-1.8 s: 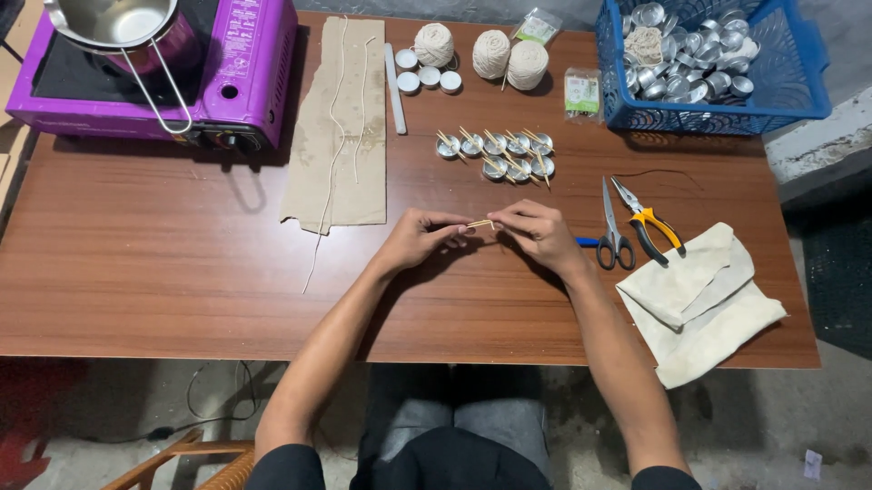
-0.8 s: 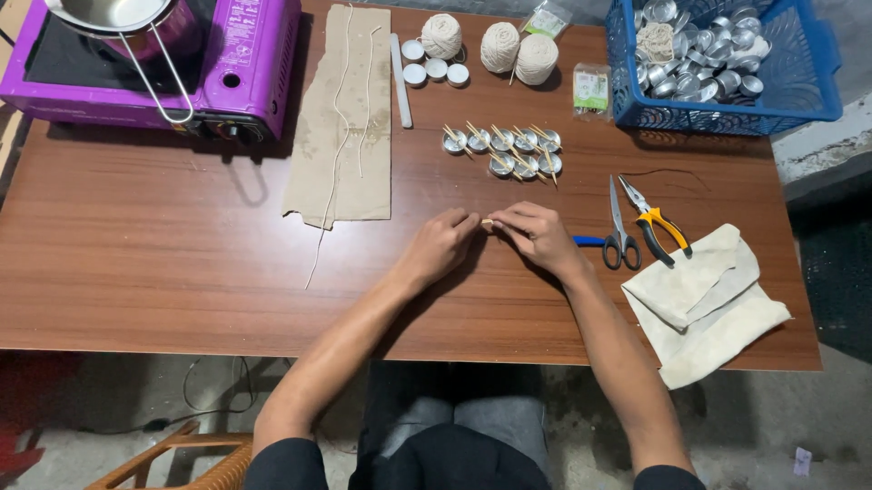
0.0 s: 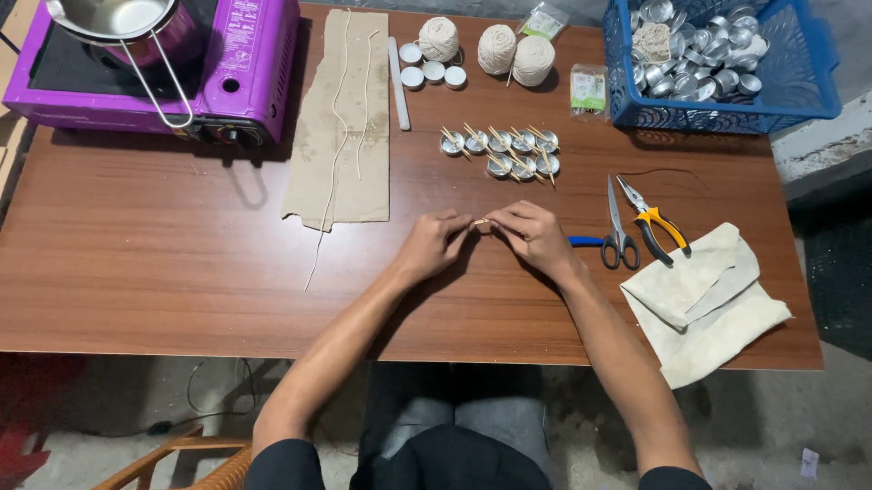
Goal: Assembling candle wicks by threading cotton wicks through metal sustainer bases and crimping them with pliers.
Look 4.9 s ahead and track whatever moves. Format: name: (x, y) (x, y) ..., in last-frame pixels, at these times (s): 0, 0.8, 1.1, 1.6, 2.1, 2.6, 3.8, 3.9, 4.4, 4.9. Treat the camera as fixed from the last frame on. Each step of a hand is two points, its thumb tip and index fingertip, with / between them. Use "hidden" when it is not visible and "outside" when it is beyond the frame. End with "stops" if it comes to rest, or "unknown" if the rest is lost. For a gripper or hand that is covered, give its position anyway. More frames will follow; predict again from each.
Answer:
thin copper wire: (662, 169) (662, 169) (662, 169) (662, 169) (662, 169) (662, 169) (643, 168) (644, 167) (558, 182) (492, 229)
right hand: (490, 223)/(485, 219) (487, 224)/(481, 215) (488, 226)/(481, 220) (488, 227)/(482, 223) (488, 232)/(487, 204) (485, 226)/(479, 204) (636, 175)/(634, 170) (632, 172)/(634, 167) (562, 176)/(556, 168) (500, 220)/(488, 211)

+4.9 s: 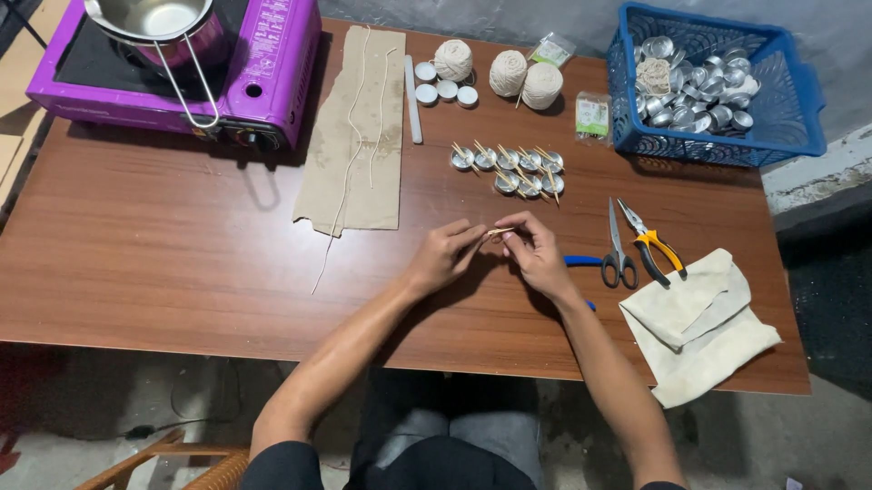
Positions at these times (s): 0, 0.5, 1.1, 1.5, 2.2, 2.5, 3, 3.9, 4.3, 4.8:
right hand: (507, 234)/(497, 224) (502, 238)/(492, 223) (498, 238)/(494, 230) (497, 237)/(495, 231) (497, 237)/(489, 232) (496, 242)/(489, 236) (496, 236)/(497, 220) (504, 241)/(494, 240) (508, 245)/(498, 241) (502, 255)/(494, 241)

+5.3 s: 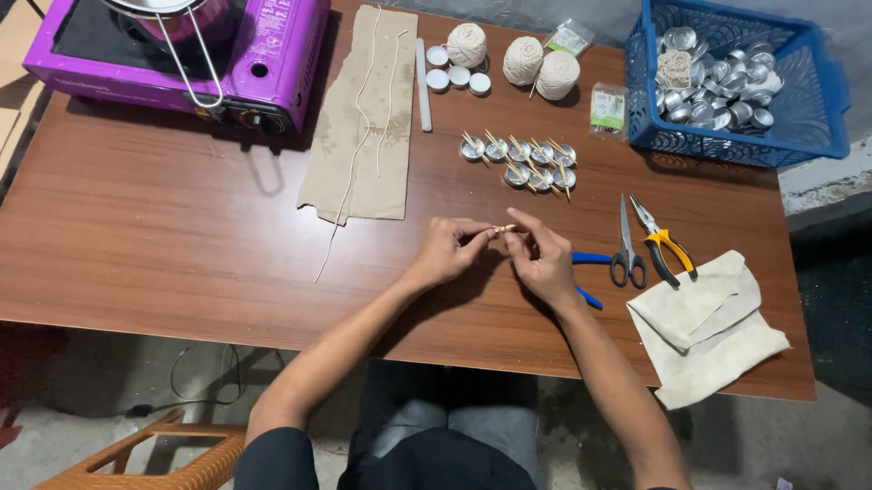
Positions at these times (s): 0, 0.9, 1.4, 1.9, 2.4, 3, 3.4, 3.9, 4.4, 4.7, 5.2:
right hand: (510, 236)/(509, 212) (512, 229)/(511, 233) (513, 231)/(513, 233) (513, 228)/(512, 241) (514, 232)/(513, 239) (514, 232)/(516, 241) (520, 232)/(516, 236) (511, 238)/(502, 232) stops

